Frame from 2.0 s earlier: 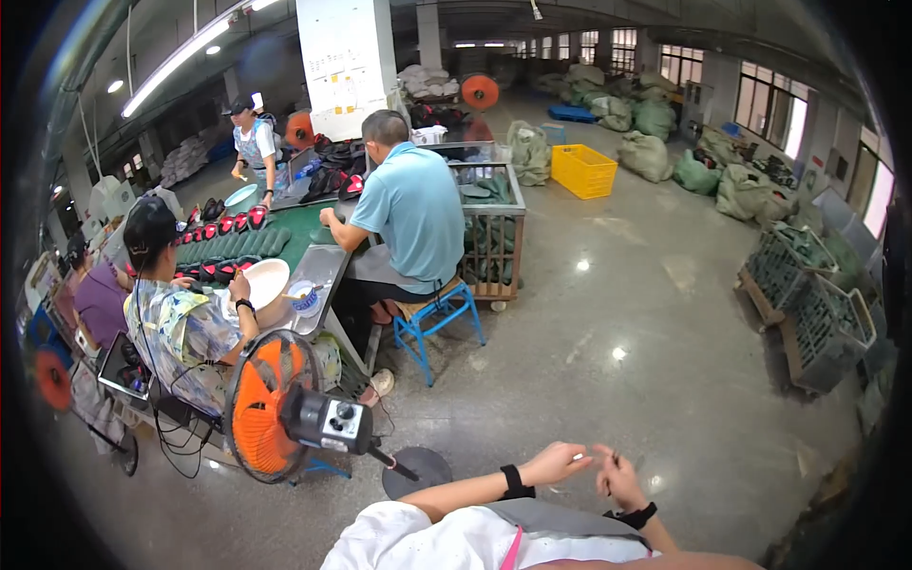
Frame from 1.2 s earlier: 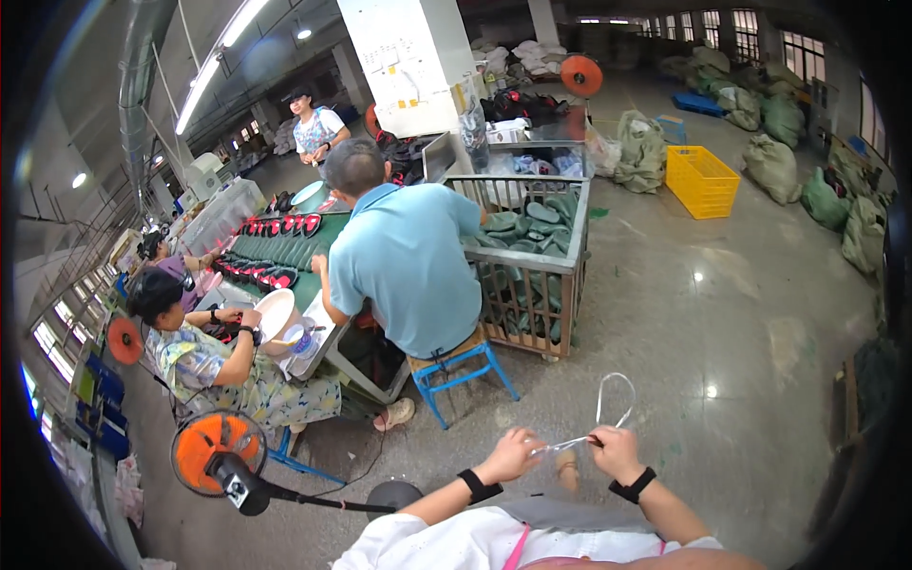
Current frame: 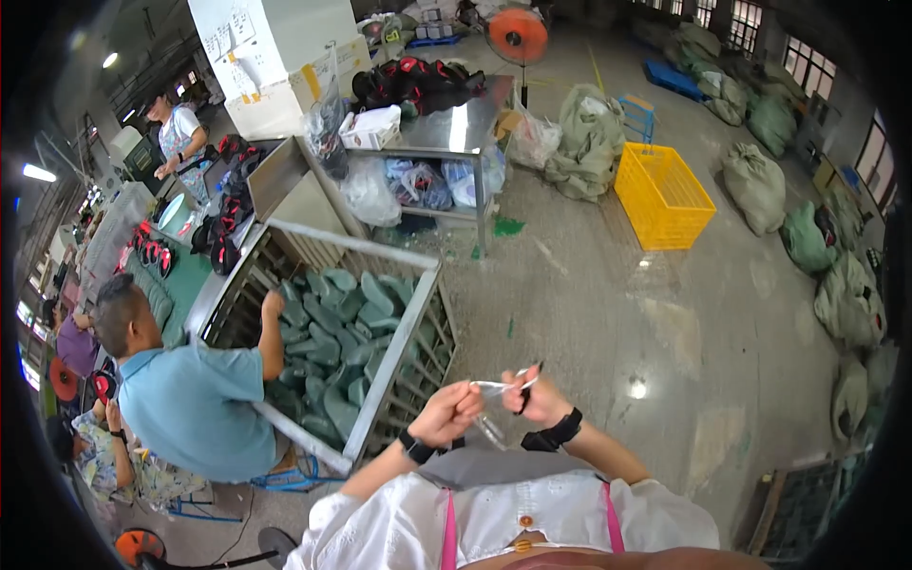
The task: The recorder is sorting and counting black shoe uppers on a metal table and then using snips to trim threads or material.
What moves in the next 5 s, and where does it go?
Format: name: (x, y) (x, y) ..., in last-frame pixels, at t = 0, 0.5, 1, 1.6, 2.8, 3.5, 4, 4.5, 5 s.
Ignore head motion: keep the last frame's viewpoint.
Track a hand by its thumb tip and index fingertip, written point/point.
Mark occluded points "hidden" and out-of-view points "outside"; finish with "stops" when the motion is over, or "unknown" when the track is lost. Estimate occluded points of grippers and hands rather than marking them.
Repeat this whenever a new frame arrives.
black thread snips: (529, 388) (520, 230) (467, 178) (411, 149) hidden hidden hidden hidden hidden
white fabric strip: (493, 388) (512, 241) (465, 188) (413, 158) (303, 179) (284, 182) (291, 156) (283, 165) (285, 167)
left hand: (466, 385)/(480, 392) (510, 250)/(515, 229) (464, 193)/(464, 189) (415, 166)/(416, 170) (302, 168)/(302, 167) (258, 165)/(250, 163) (201, 115)/(182, 112) (185, 137)/(175, 131) (209, 235)/(193, 258)
right hand: (531, 365)/(523, 392) (507, 237)/(508, 240) (464, 186)/(469, 192) (410, 152)/(410, 149) (305, 189)/(306, 190) (288, 173)/(289, 174) (289, 147)/(290, 148) (290, 156)/(289, 157) (294, 155)/(295, 157)

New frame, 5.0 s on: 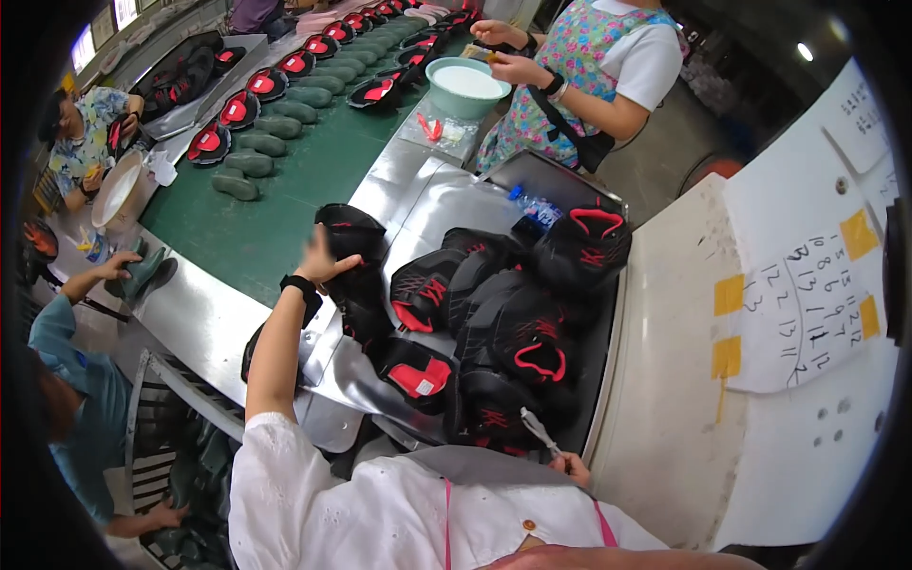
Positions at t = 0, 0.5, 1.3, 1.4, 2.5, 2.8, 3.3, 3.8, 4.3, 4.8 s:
white fabric strip: (539, 430) (536, 440) (528, 436) (525, 436) (547, 428) (527, 428) (536, 418) (489, 434) (390, 461) (416, 454)
black shoe upper with red lining: (351, 234) (337, 231) (381, 242) (381, 242) hidden hidden hidden hidden hidden hidden
black shoe upper with red lining: (256, 353) (256, 353) (256, 353) (256, 353) (290, 311) (353, 202) (366, 249) (371, 263) stops
left hand: (359, 265)/(320, 227) (326, 276)/(330, 256) (297, 275)/(294, 254) (272, 290)/(266, 264) (317, 363)/(315, 351) (362, 275)/(365, 262) (407, 276)/(414, 254) (464, 463)/(491, 427) (381, 467)/(381, 462) (399, 473)/(397, 478)
right hand: (557, 460)/(554, 460) (556, 463)/(553, 462) (550, 458)/(548, 456) (548, 458)/(547, 456) (564, 454)/(562, 451) (548, 453)/(546, 452) (553, 450)/(548, 453) (528, 450)/(531, 446) (401, 455)/(402, 456) (418, 433)/(417, 442)

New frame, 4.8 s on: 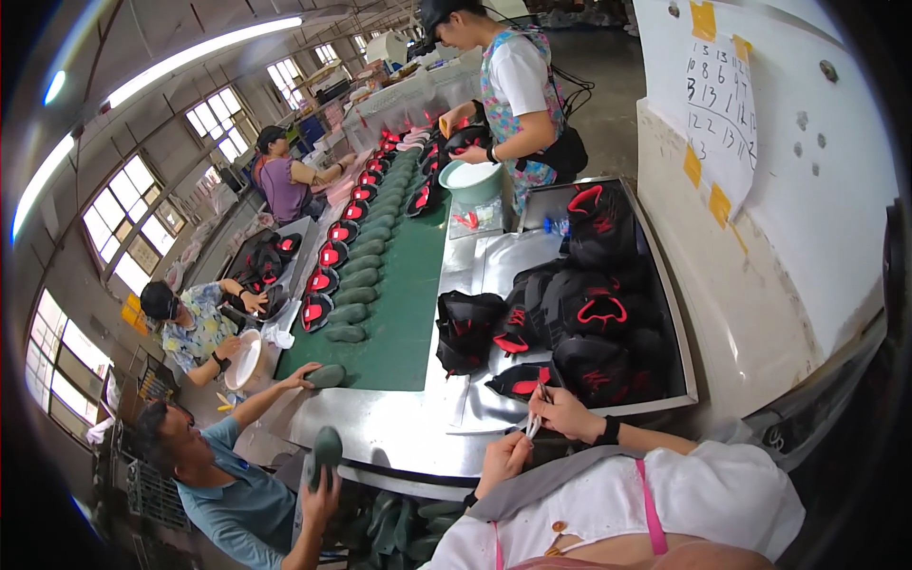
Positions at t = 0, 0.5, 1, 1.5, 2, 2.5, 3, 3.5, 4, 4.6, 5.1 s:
black thread snips: (544, 392) (456, 432) (442, 476) (447, 460) (445, 465) (446, 463) (454, 450) (455, 443) (454, 450) stops
white fabric strip: (534, 419) (442, 450) (438, 463) (435, 475) (438, 477) (434, 469) (441, 464) (445, 458) (445, 460) stops
left hand: (526, 439)/(529, 449) (440, 462)/(441, 447) (422, 502)/(419, 503) (439, 480)/(447, 487) (432, 481)/(433, 475) (434, 474)/(429, 468) (455, 474)/(443, 464) (456, 468)/(446, 456) (439, 466)/(440, 467) (438, 464)/(446, 469) (441, 469)/(432, 464)
right hand: (528, 399)/(531, 408) (451, 444)/(456, 434) (438, 490)/(451, 488) (443, 473)/(446, 465) (441, 474)/(448, 478) (438, 468)/(443, 473) (442, 466)/(443, 469) (446, 461)/(448, 463) (447, 466)/(452, 468) stops

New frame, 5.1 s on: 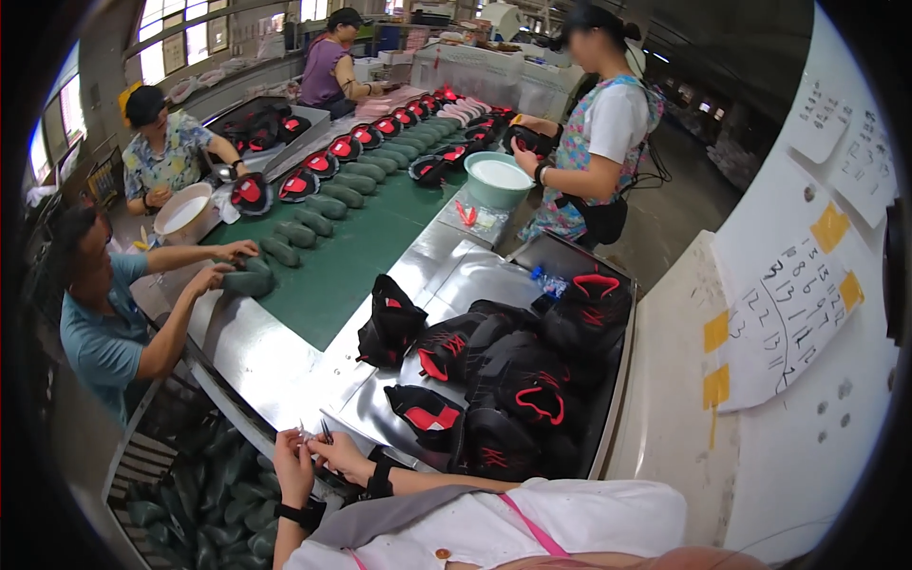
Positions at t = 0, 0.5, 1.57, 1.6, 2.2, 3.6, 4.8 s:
black thread snips: (326, 433) (329, 418) (333, 423) (332, 424) hidden (325, 418) (307, 428)
white fabric strip: (304, 435) (307, 420) (311, 416) (310, 417) (297, 429) stops
left hand: (302, 445)/(297, 434) (298, 428)/(285, 419) (294, 438)/(290, 431) (305, 441)/(301, 433) (311, 434)/(298, 419) (306, 437)/(304, 435) (294, 434)/(294, 437)
right hand: (308, 442)/(309, 448) (312, 422)/(312, 428) (318, 420)/(318, 429) (315, 423)/(316, 430) (310, 434)/(313, 445) (309, 422)/(306, 428) (300, 442)/(301, 428)

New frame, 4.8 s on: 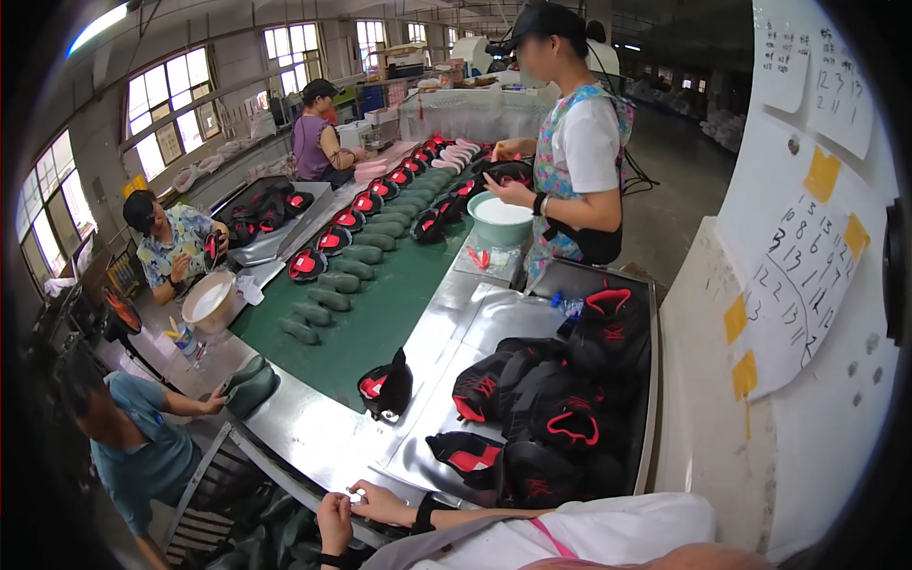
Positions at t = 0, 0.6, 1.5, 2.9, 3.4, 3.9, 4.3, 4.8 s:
white fabric strip: (352, 499) (354, 492) (361, 494) hidden (356, 507) (354, 511) (341, 505) (354, 525)
left hand: (344, 500)/(345, 503) (351, 504)/(351, 509) (351, 510)/(356, 515) (375, 526)/(376, 521) (373, 520)/(365, 516) (354, 515)/(348, 506) (346, 506)/(345, 506) (349, 516)/(347, 512)
right hand: (351, 507)/(351, 494) (353, 495)/(353, 474) (361, 495)/(360, 476) (361, 516)/(361, 510) (359, 510)/(367, 506) (355, 506)/(355, 506) (348, 508)/(355, 503) (356, 520)/(357, 517)

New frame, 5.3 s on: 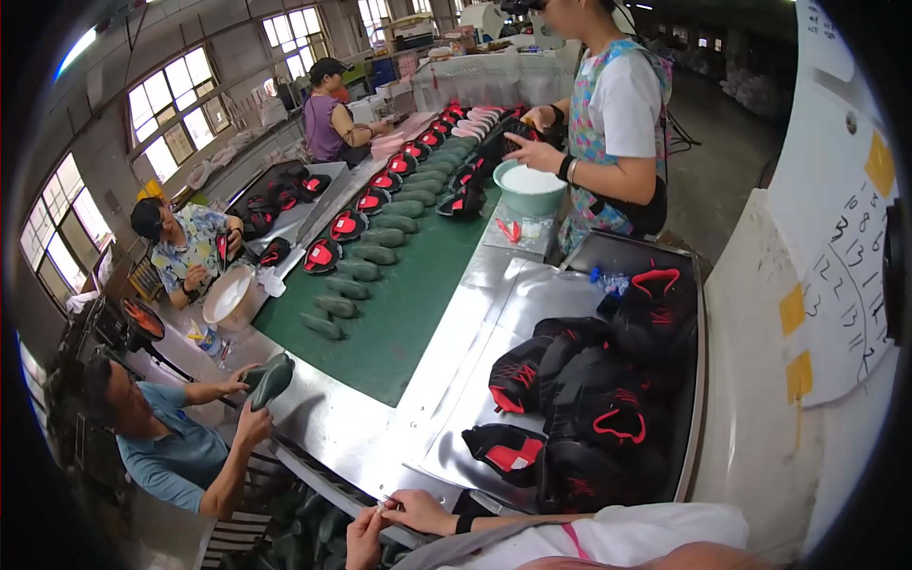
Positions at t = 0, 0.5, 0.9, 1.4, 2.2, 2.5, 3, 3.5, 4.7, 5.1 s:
black thread snips: hidden hidden (416, 485) (414, 501) hidden hidden (398, 511) (407, 498) (402, 503) hidden
white fabric strip: (382, 504) (387, 515) (392, 473) (381, 490) (379, 502) (376, 500) (381, 490) (385, 477) (383, 504) (380, 503)
left hand: (378, 517)/(387, 511) (377, 510)/(384, 513) (379, 491)/(376, 480) (390, 508)/(395, 502) (381, 504)/(390, 512) (372, 501)/(388, 501) (379, 491)/(389, 492) (389, 485)/(384, 475) (362, 490)/(359, 488) (379, 508)/(374, 500)
right hand: (385, 513)/(392, 506) (396, 519)/(402, 518) (399, 488)/(403, 492) (397, 508)/(405, 508) (392, 516)/(400, 516) (388, 513)/(391, 513) (389, 512)/(396, 514) (397, 499)/(399, 495) (394, 511)/(393, 505) (388, 505)/(387, 505)

